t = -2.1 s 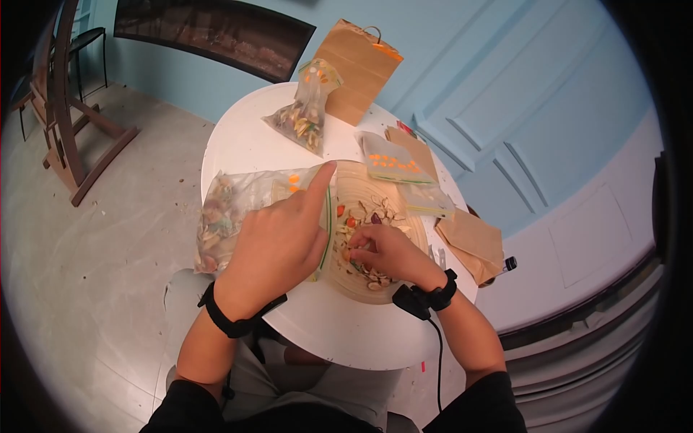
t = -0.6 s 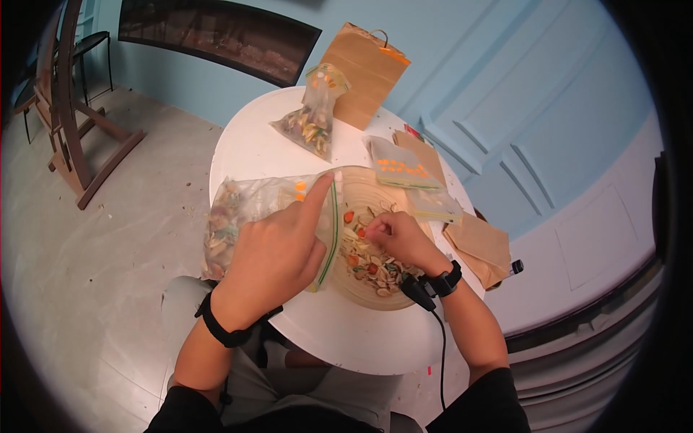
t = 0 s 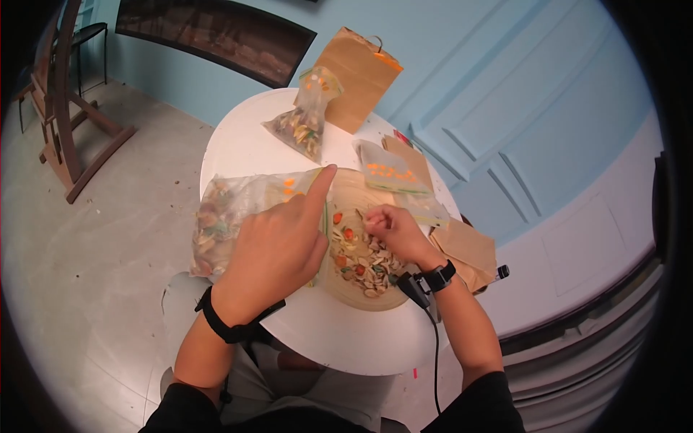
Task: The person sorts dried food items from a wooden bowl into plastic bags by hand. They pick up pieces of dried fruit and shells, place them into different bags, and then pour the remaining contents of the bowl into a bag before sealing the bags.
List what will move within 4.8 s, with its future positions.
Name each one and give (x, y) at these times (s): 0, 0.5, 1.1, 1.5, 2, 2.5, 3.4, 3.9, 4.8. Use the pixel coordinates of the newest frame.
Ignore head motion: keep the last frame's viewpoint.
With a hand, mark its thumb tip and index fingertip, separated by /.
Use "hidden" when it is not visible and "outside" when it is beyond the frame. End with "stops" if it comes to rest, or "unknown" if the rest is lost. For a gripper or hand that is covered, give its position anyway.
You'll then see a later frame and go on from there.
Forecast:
left hand: (311, 234)/(328, 168) (309, 240)/(324, 177) (302, 238)/(321, 173) (321, 238)/(340, 176) (309, 242)/(328, 182) (310, 246)/(330, 185) (295, 226)/(305, 160) (294, 226)/(305, 162) (310, 237)/(321, 172)
right hand: (367, 229)/(365, 220) (365, 244)/(369, 234) (371, 245)/(367, 233) (366, 265)/(364, 247) (380, 227)/(374, 224) (377, 206)/(355, 212) (340, 250)/(332, 233) (332, 243)/(334, 241) (339, 222)/(338, 213)

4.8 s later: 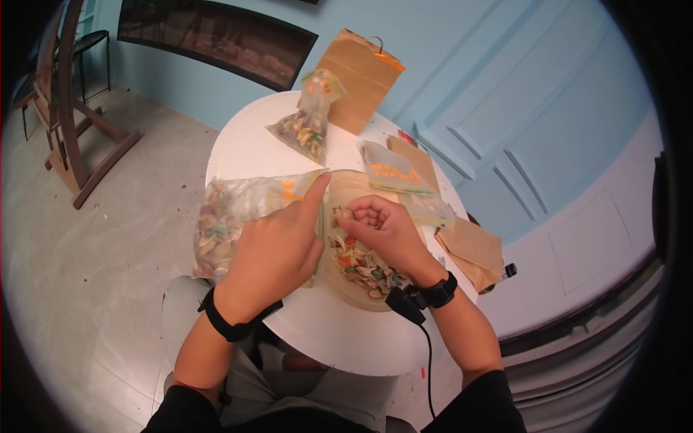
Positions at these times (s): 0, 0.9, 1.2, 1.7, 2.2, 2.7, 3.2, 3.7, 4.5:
large zip bag filled with dried food: (256, 220) (257, 221) (256, 222) (258, 222) (259, 223) (261, 223) (255, 223) (272, 230) (302, 241)
right hand: (342, 224)/(342, 215) (359, 234)/(357, 226) (355, 236)/(352, 230) (348, 246)/(348, 241) (341, 238)/(341, 228) (339, 229)/(332, 215) (362, 229)/(361, 216) (371, 247)/(369, 236) (381, 242)/(372, 232)

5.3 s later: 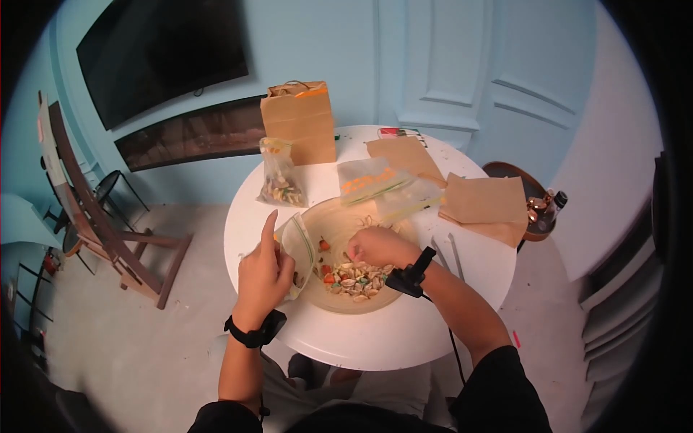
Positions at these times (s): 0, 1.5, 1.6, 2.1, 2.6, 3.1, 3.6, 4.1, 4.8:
large zip bag filled with dried food: (278, 260) hidden (242, 266) (241, 268) stops
nearly empty zip bag with orange lettering: (369, 180) (369, 180) (369, 180) (357, 172) (357, 174) (357, 174) (338, 172) (350, 172) (353, 173)
right hand: (358, 262)/(356, 257) (351, 239)/(354, 239) (362, 218)/(363, 219) (364, 191)/(362, 185) (365, 188)/(363, 183) (365, 182)/(366, 183) (337, 171)/(338, 170) (356, 176)/(355, 172) (360, 191)/(361, 191)

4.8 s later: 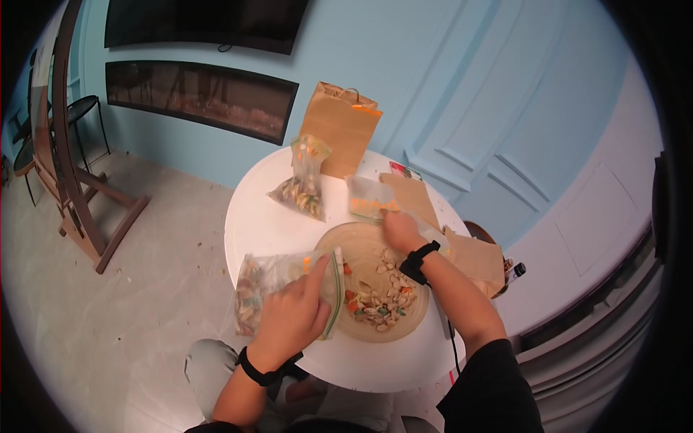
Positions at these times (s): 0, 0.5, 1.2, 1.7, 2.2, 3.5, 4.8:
large zip bag filled with dried food: (286, 291) (289, 289) (319, 306) (329, 298) (333, 288) (317, 300) (288, 307)
nearly empty zip bag with orange lettering: (372, 200) (381, 212) (384, 222) stops
left hand: (320, 301)/(323, 254) (317, 298)/(323, 254) (324, 303)/(336, 258) (336, 301)/(341, 254) (327, 291)/(329, 248) (328, 291)/(340, 268) (336, 309)/(345, 273)
right hand: (385, 223)/(383, 223) (399, 227)/(399, 225) (384, 277)/(385, 274) (377, 254)/(372, 253) (368, 271)/(357, 262) (373, 313)/(368, 297) (358, 299)/(353, 290)

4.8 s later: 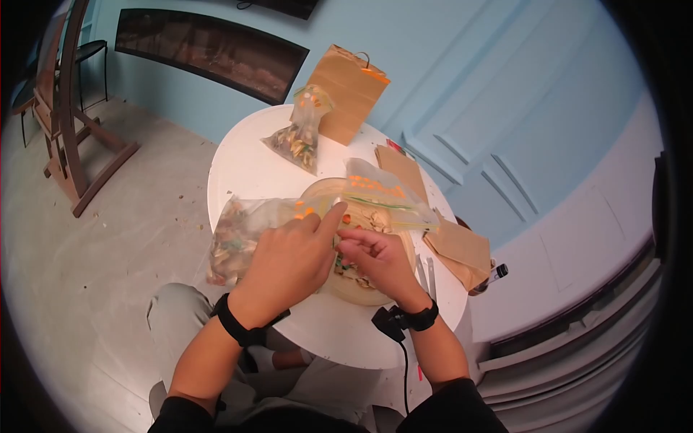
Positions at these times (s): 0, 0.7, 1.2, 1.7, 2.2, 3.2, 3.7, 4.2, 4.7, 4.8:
right hand: (346, 243)/(341, 237) (366, 246)/(359, 234) (342, 242)/(332, 227) (350, 261)/(347, 251) (369, 244)/(368, 232) (374, 240)/(365, 240) (344, 238)/(326, 235) (346, 274)/(343, 263) (364, 251)/(362, 245) (364, 249)/(364, 242)

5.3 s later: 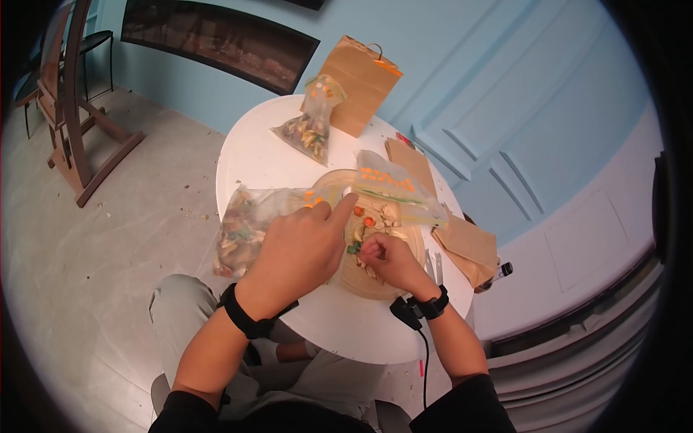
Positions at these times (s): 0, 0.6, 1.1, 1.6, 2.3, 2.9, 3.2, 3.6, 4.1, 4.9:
left hand: (331, 237)/(350, 196) (333, 239)/(351, 197) (327, 236)/(349, 193) (337, 238)/(363, 193) (331, 236)/(354, 188) (340, 245)/(362, 201) (343, 244)/(365, 199) (335, 239)/(358, 189) stops
right hand: (362, 257)/(362, 252) (379, 240)/(372, 235) (378, 239)/(370, 239) (358, 240)/(354, 234) (373, 274)/(375, 263) (383, 240)/(374, 226) (354, 245)/(342, 223) (359, 249)/(358, 236) (374, 235)/(369, 229) (369, 217)/(361, 214)

